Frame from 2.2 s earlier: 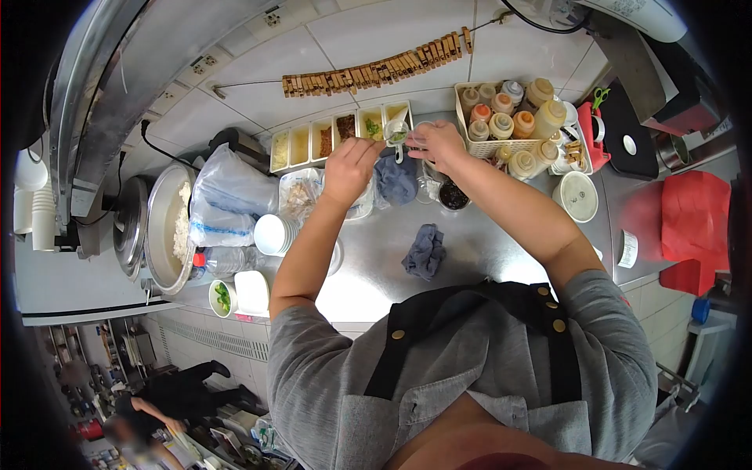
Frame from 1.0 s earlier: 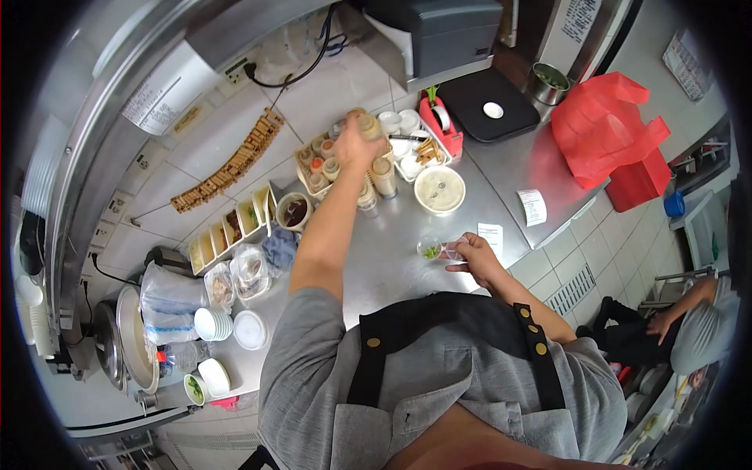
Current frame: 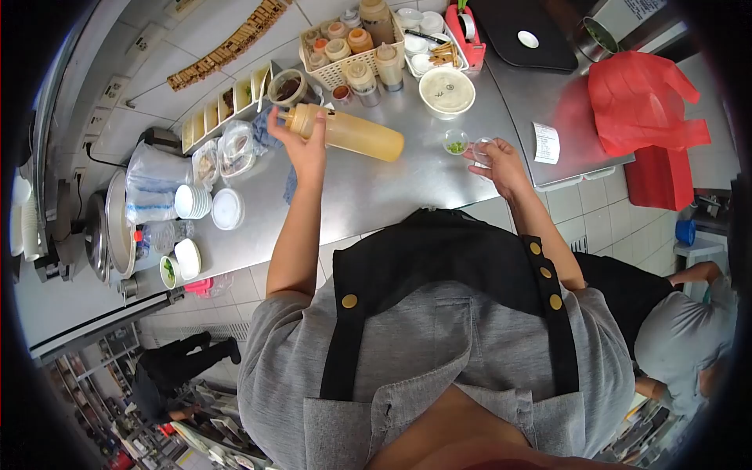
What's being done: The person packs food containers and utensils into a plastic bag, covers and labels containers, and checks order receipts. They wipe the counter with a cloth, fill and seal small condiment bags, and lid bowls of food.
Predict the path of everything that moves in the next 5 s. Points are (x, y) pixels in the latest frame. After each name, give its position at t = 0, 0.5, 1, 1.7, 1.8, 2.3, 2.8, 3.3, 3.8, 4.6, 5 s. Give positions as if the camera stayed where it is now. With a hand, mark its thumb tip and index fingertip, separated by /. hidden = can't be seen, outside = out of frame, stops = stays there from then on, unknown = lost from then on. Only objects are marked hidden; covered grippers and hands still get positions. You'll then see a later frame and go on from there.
small clear sauce cup with green herbs: (456, 143) (418, 145) (406, 145) (407, 144) (407, 144) (406, 142) (404, 140) (403, 138) (404, 127) (451, 141) (422, 158)
large squeeze bottle of yellow sauce: (347, 133) (352, 129) (331, 139) (331, 134) (331, 134) (331, 139) (326, 138) (323, 137) (357, 132) (382, 22) (383, 26)
left hand: (323, 114)/(276, 108) (366, 144)/(331, 107) (353, 141)/(388, 128) (359, 140)/(394, 127) (359, 139)/(394, 126) (351, 140)/(391, 122) (346, 138)/(385, 120) (340, 137)/(379, 116) (362, 152)/(363, 95) (398, 37)/(373, 11) (430, 170)/(428, 136)
right hand: (480, 145)/(477, 146) (441, 141)/(441, 142) (424, 137)/(425, 139) (426, 136)/(428, 137) (427, 135)/(429, 137) (429, 133)/(429, 134) (427, 131)/(427, 132) (425, 128)/(425, 129) (429, 120)/(427, 121) (476, 138)/(477, 141) (441, 145)/(442, 149)

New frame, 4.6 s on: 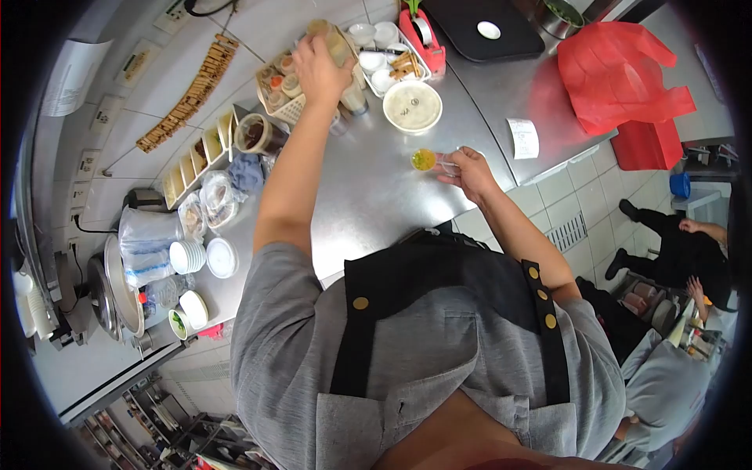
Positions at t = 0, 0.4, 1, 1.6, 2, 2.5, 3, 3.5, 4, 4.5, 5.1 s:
small clear sauce cup with green herbs: (424, 160) (398, 182) (371, 199) (373, 199) (375, 199) (376, 199) (376, 199) (376, 199) hidden hidden (376, 197)
small clear plastic bag: hidden hidden hidden hidden hidden (133, 278) (148, 230) (263, 173) (344, 188) (415, 175) (413, 169)
left hand: (350, 63)/(319, 40) (407, 196)/(399, 163) (384, 209)/(369, 188) (349, 227)/(337, 215) (135, 281)/(126, 288) (119, 282)/(115, 285) (109, 227)/(124, 205) (289, 195)/(257, 184) (332, 184)/(324, 177) (388, 175)/(382, 155) (380, 194)/(379, 169)
right hand: (447, 155)/(449, 158) (415, 167)/(416, 171) (391, 225)/(367, 194) (331, 207)/(318, 178) (335, 203)/(325, 175) (324, 177)/(320, 163) (232, 228)/(201, 219) (306, 168)/(296, 164) (363, 217)/(360, 206) (439, 172)/(434, 156) (437, 170)/(426, 160)

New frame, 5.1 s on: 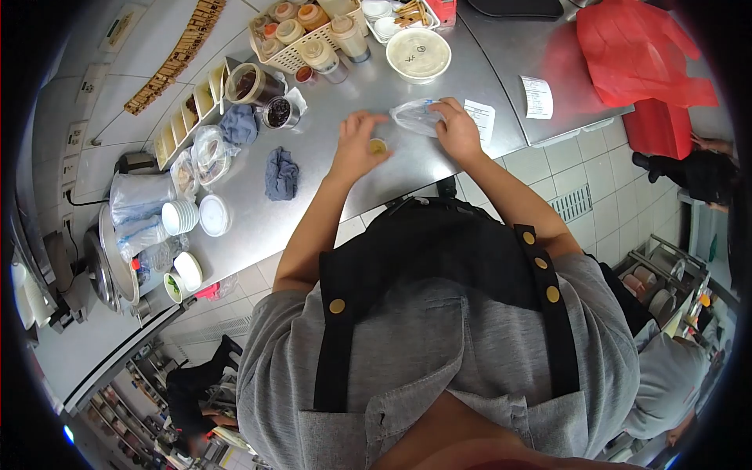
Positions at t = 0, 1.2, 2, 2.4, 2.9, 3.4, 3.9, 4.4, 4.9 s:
small clear sauce cup with green herbs: (376, 147) (411, 133) (411, 129) hidden hidden hidden hidden (423, 133) (428, 135)
small clear plastic bag: (417, 117) (415, 128) (412, 123) (418, 126) (399, 119) (403, 138) (404, 135) (402, 132) (400, 125)
left hand: (380, 142)/(379, 115) (403, 145)/(410, 140) (373, 122)/(372, 95) (426, 135)/(428, 110) (395, 103)/(380, 102) (409, 158)/(412, 153) (407, 139)/(399, 139) (395, 114)/(400, 95) (354, 106)/(338, 86)
right hand: (444, 120)/(431, 109) (421, 138)/(415, 115) (410, 146)/(418, 124) (396, 142)/(395, 107) (400, 140)/(404, 127) (404, 139)/(409, 133) (403, 141)/(407, 135) (418, 146)/(429, 114) (557, 136)/(564, 132)

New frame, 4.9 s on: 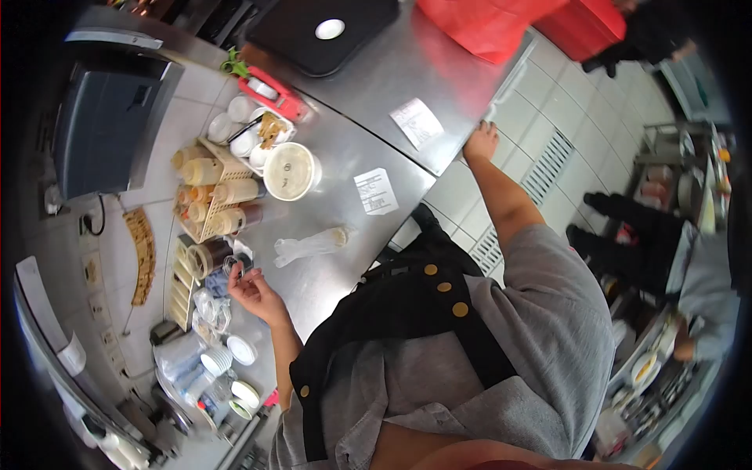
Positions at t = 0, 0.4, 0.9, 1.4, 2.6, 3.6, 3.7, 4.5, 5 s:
small clear plastic bag: (310, 246) (310, 246) (310, 246) (310, 246) (321, 251) (304, 262) (308, 258) stops
small cup of red sauce: (222, 259) (222, 259) (222, 259) (222, 259) (222, 259) (296, 272) (305, 267) (313, 248) (312, 247)
left hand: (255, 271)/(235, 267) (263, 263)/(257, 258) (174, 246)/(172, 246) (242, 234)/(235, 231) (313, 252)/(305, 243) (308, 276)/(297, 268) (314, 270)/(306, 260) (305, 252)/(302, 248) (311, 250)/(306, 243)
right hand: (471, 133)/(477, 123) (460, 131)/(469, 116) (463, 123)/(465, 121) (451, 156)/(461, 147) (323, 247)/(326, 237) (305, 246)/(305, 243) (307, 248)/(304, 242) (325, 238)/(328, 232) (286, 255)/(284, 246)

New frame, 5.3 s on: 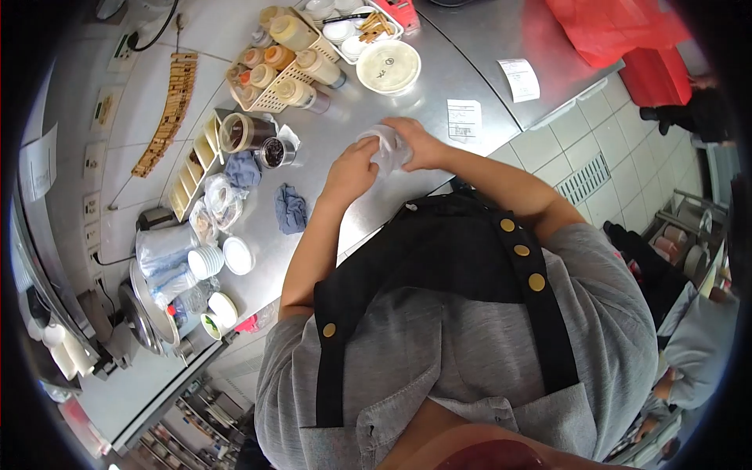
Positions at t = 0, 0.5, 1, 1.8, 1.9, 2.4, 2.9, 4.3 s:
small clear plastic bag: (388, 147) (384, 145) (378, 130) (375, 133) (364, 133) (369, 137) (361, 160) (314, 171)
left hand: (375, 167)/(373, 149) (364, 186)/(365, 164) (384, 143)/(370, 126) (351, 125)/(343, 109) (394, 166)/(408, 143) (376, 153)/(366, 143) (336, 168)/(334, 165) (298, 158)/(299, 153)
right hand: (401, 161)/(384, 123) (381, 165)/(370, 136) (373, 151)/(363, 126) (376, 150)/(374, 137) (378, 147)/(378, 129) (378, 156)/(376, 144) (385, 173)/(386, 167) (325, 175)/(325, 160)

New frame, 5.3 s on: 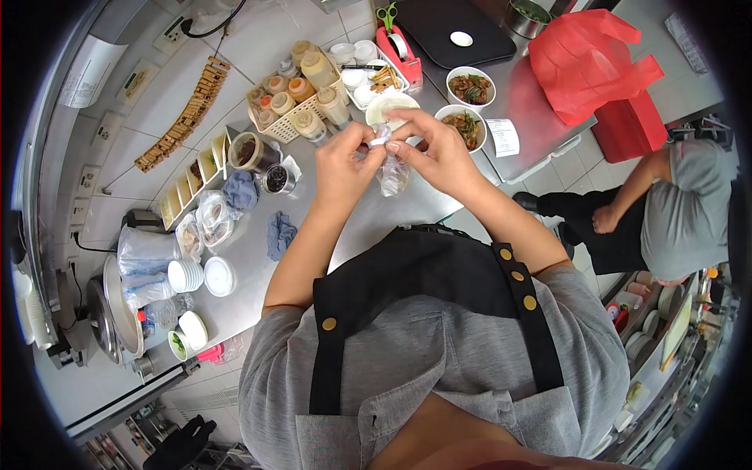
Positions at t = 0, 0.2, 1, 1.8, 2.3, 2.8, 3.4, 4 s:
small clear plastic bag: (391, 168) (388, 163) hidden (432, 83) (423, 91) stops
small cup of red sauce: (394, 179) hidden hidden (435, 80) (428, 91) hidden hidden hidden
white paper bowl of stir-fried food: (462, 129) (462, 129) (462, 129) (462, 129) (458, 130) (413, 166) (310, 187) (311, 188)
white paper bowl of stir-fried food: (471, 88) (471, 88) (471, 88) (471, 88) (470, 87) (481, 94) (381, 194) (370, 194)
left hand: (382, 145)/(371, 140) (385, 144)/(379, 138) (438, 103)/(432, 90) (387, 145)/(389, 141) (437, 140)/(428, 131) (394, 179)/(389, 161) (306, 222)/(294, 215) (287, 250)/(279, 239)
right hand: (392, 148)/(391, 138) (396, 144)/(396, 136) (433, 96)/(431, 95) (440, 52)/(442, 51) (490, 65)/(494, 57) (502, 96)/(500, 93) (402, 180)/(390, 174) (392, 185)/(386, 173)

